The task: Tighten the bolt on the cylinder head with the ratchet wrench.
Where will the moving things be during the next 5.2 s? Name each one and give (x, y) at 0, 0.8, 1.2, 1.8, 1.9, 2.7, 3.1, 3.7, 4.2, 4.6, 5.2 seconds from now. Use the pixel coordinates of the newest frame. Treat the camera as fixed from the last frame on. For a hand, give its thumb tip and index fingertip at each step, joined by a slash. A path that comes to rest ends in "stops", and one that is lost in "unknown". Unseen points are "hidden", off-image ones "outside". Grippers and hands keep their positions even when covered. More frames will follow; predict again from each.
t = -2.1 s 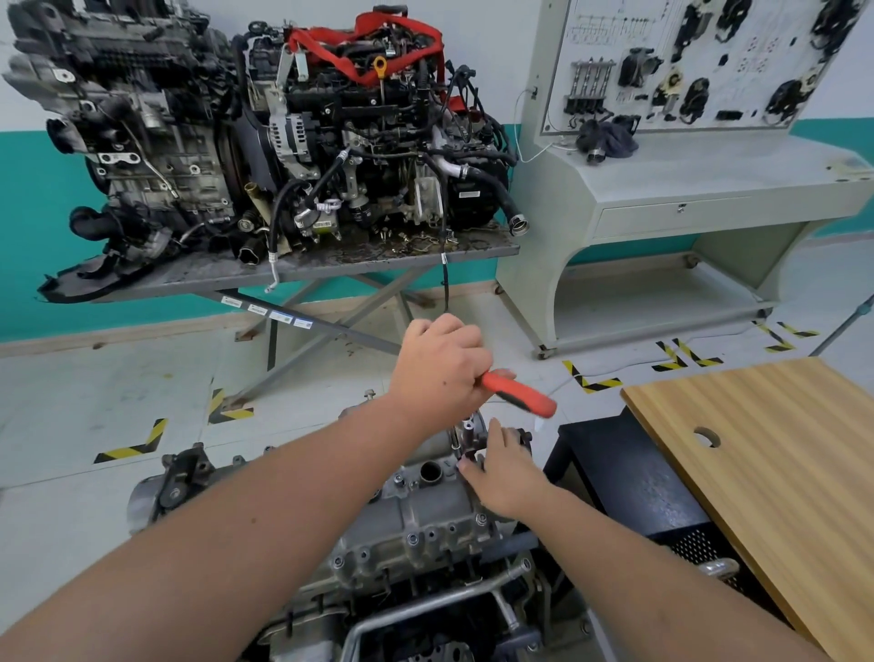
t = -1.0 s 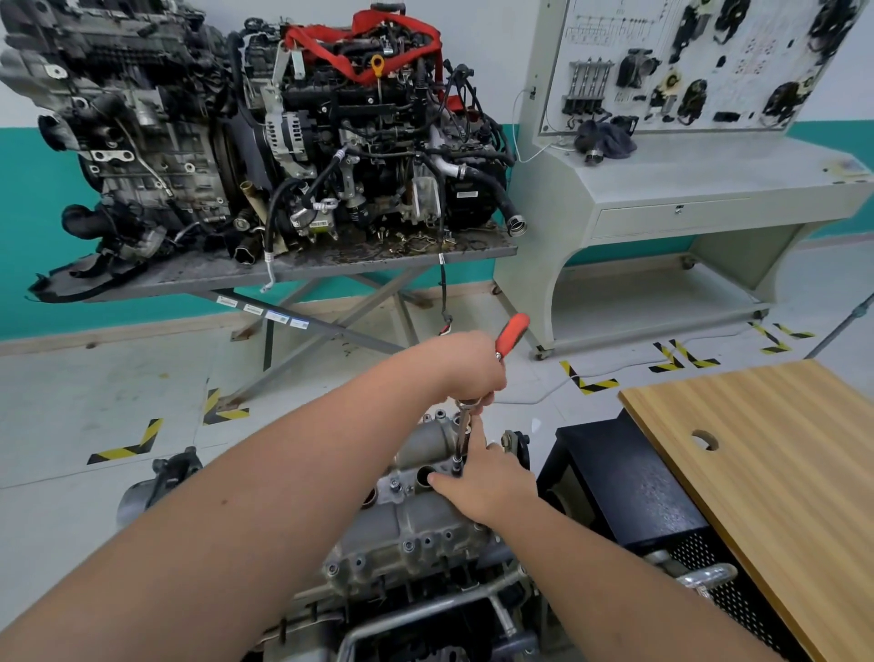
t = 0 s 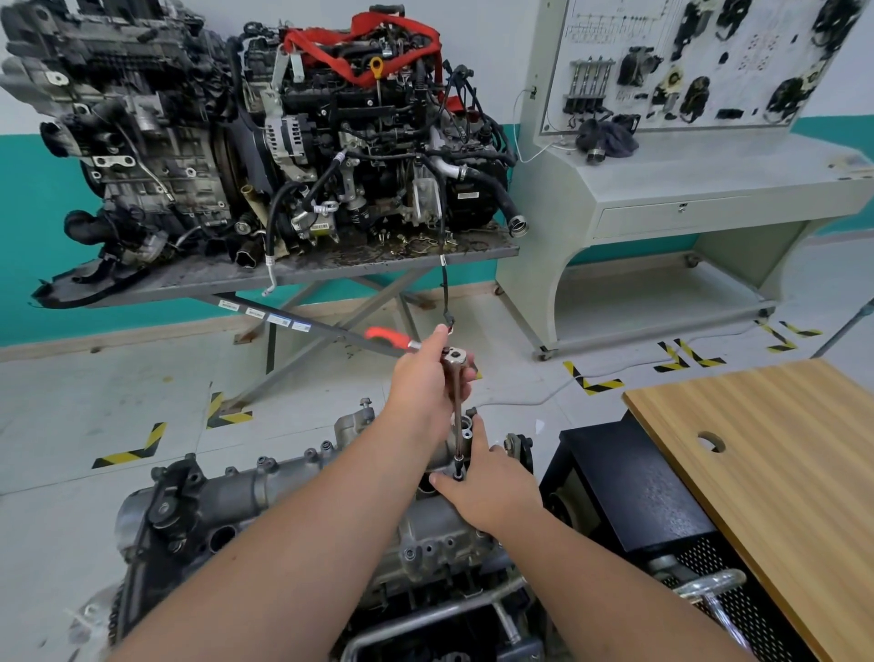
red-handled ratchet wrench: (417, 347) (464, 381) (400, 386) (497, 365) (494, 389) (489, 357) (519, 370) (435, 403) (465, 345) (495, 384) (441, 356)
left hand: (448, 329)/(456, 345) (481, 355)/(448, 379) (456, 345)/(477, 358) (473, 366)/(468, 371) (489, 372)/(465, 382) (508, 385)/(508, 380) (484, 379)/(495, 377) (462, 346)/(486, 357) (471, 371)/(474, 378) (493, 369)/(465, 383) (485, 358)/(490, 370)

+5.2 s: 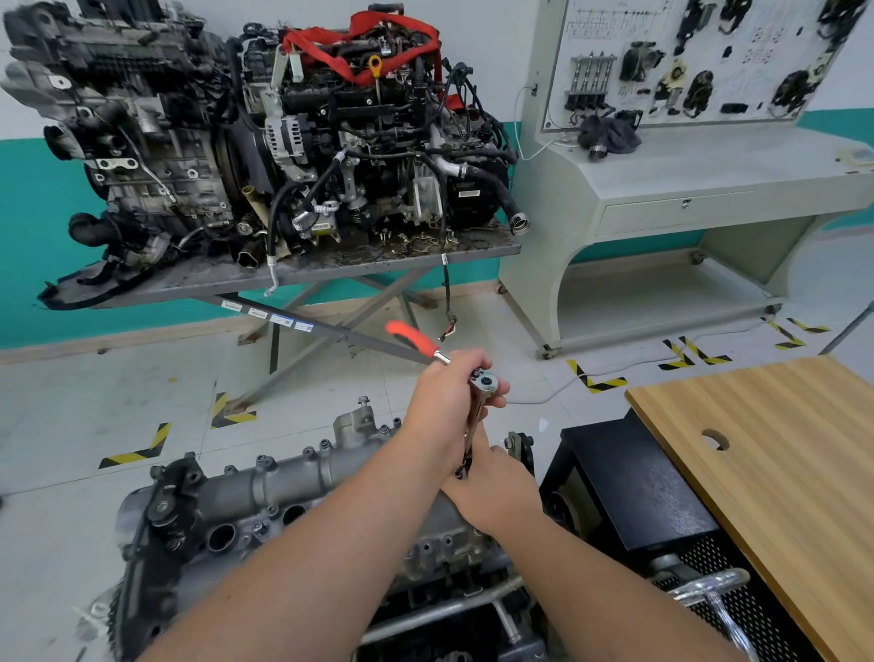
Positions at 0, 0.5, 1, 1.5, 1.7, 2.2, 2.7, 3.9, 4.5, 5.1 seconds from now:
red-handled ratchet wrench: (437, 354) (498, 355) (502, 400) (472, 420) (444, 406) (403, 359) (400, 368) (487, 350) (520, 407) (468, 408)
left hand: (481, 355)/(487, 367) (471, 366)/(476, 368) (516, 377)/(469, 394) (499, 374)/(494, 378) (476, 362)/(506, 368) (450, 351)/(465, 363) (454, 361)/(457, 366) (496, 361)/(481, 375) (523, 398)/(493, 394) (503, 375)/(483, 384)
right hand: (436, 465)/(470, 410) (434, 465)/(477, 407) (435, 466)/(474, 415) (437, 463)/(467, 436) (460, 471)/(467, 445) (434, 465)/(475, 406) (435, 464)/(476, 408) (437, 465)/(476, 405) (437, 465)/(469, 428) (439, 463)/(470, 430)

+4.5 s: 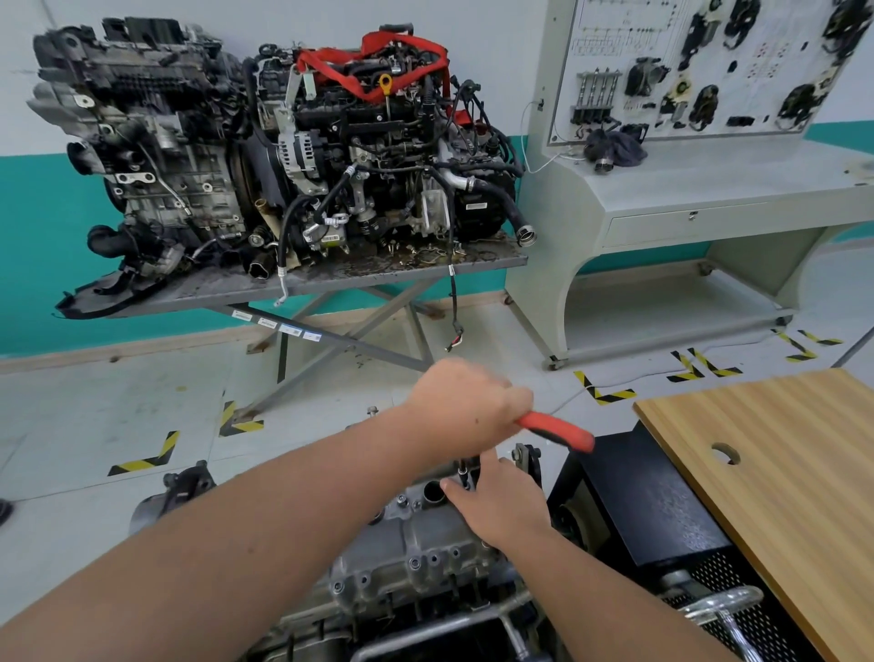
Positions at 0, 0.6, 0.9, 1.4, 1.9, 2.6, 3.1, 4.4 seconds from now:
red-handled ratchet wrench: (529, 419) (476, 420) (416, 404) (440, 359) (490, 358) (469, 428) (418, 378) (475, 444)
left hand: (532, 410)/(501, 406) (512, 387)/(491, 396) (430, 351)/(453, 351) (471, 382)/(466, 386) (463, 366)/(471, 366) (499, 385)/(500, 385) (453, 346)/(461, 365) (509, 400)/(504, 386)
right hand: (445, 477)/(476, 439) (448, 474)/(478, 441) (447, 473)/(485, 418) (447, 474)/(486, 418) (448, 474)/(486, 420) (467, 478)/(478, 453) (445, 474)/(483, 418) (466, 477)/(477, 440)

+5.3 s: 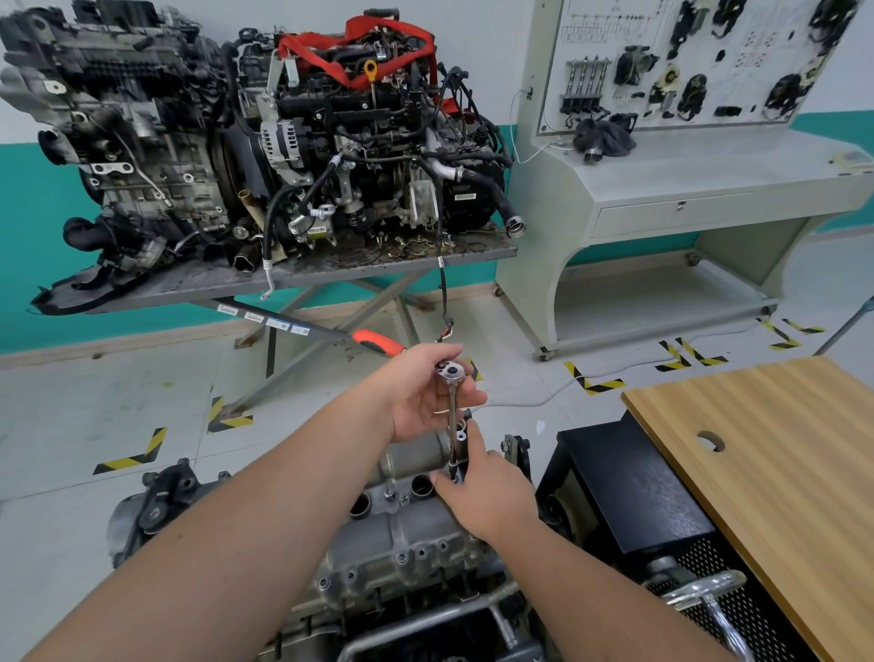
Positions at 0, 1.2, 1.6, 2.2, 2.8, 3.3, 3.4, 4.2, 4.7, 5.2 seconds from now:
red-handled ratchet wrench: (399, 352) (492, 371) (511, 368) (484, 409) (377, 387) (452, 351) (460, 349) (501, 400) (407, 369) (431, 352)
left hand: (458, 353)/(468, 373) (503, 387)/(491, 393) (514, 368)/(488, 362) (526, 399)/(475, 394) (425, 348)/(437, 365) (486, 380)/(478, 392) (481, 381)/(471, 389) (525, 391)/(476, 391) (426, 334)/(452, 347) (453, 370)/(450, 380)
right hand: (434, 468)/(471, 410) (437, 469)/(469, 422) (436, 468)/(471, 411) (435, 469)/(464, 448) (436, 466)/(473, 411) (434, 467)/(469, 414) (434, 468)/(470, 413) (438, 467)/(469, 425) (435, 465)/(472, 412) (434, 467)/(471, 413)

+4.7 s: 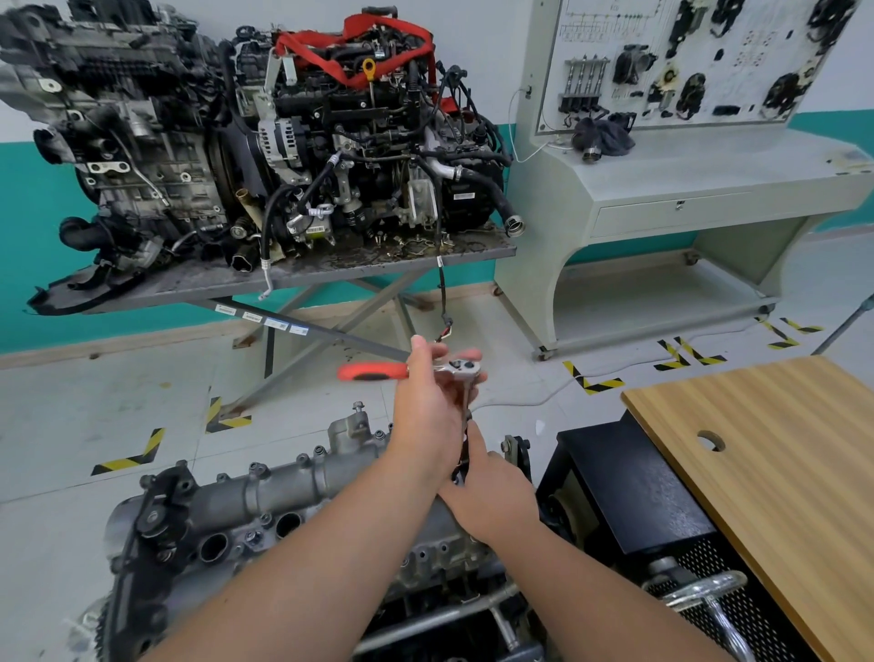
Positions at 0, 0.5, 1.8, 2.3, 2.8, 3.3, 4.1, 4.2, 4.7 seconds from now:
red-handled ratchet wrench: (407, 370) (431, 353) (487, 400) (462, 417) (420, 350) (506, 378) (468, 427) (460, 424) (410, 367)
left hand: (426, 335)/(452, 348) (453, 371)/(450, 381) (512, 386)/(460, 393) (485, 375)/(485, 384) (458, 337)/(461, 358) (503, 388)/(482, 386) (494, 384)/(495, 392) (482, 375)/(495, 378) (442, 336)/(459, 359)
right hand: (435, 466)/(472, 413) (434, 469)/(471, 414) (438, 470)/(472, 420) (442, 471)/(465, 447) (436, 469)/(469, 414) (437, 470)/(471, 411) (453, 471)/(461, 452) (458, 473)/(463, 452) (437, 468)/(468, 414)

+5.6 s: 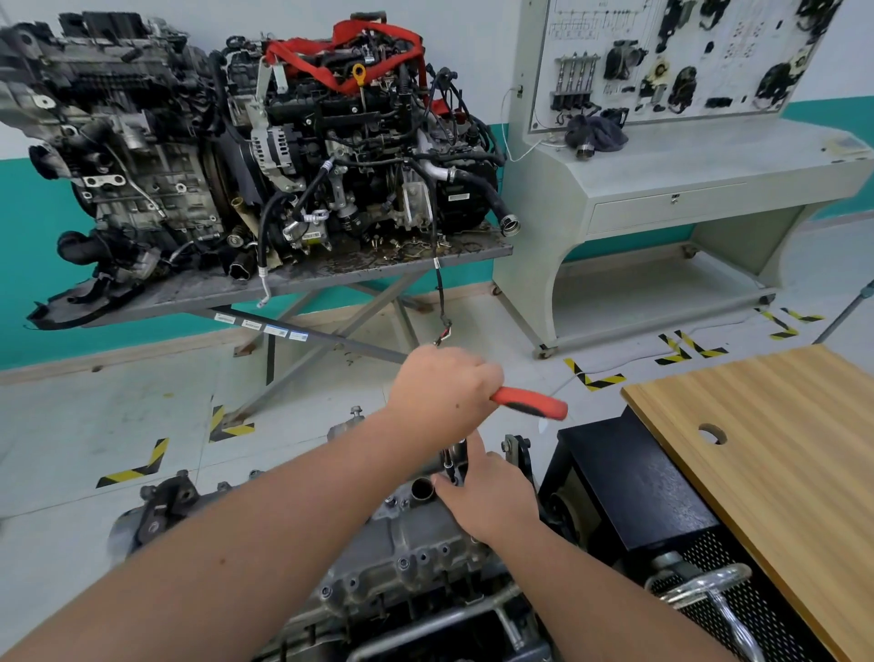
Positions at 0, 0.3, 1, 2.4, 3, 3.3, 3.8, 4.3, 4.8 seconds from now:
red-handled ratchet wrench: (501, 396) (478, 419) (388, 381) (440, 405) (397, 366) (404, 359) (487, 374) (502, 374) (488, 407)
left hand: (504, 378)/(473, 388) (513, 392)/(481, 395) (430, 340)/(444, 358) (462, 367)/(466, 371) (448, 359)/(453, 374) (454, 366)/(453, 375) (515, 412)/(502, 410) (494, 365)/(479, 372) (523, 391)/(486, 384)
right hand: (435, 471)/(466, 418) (443, 469)/(462, 456) (435, 469)/(471, 413) (443, 474)/(464, 432) (435, 471)/(468, 415) (436, 470)/(467, 416) (435, 472)/(464, 457) (438, 469)/(469, 414) (437, 471)/(463, 448)

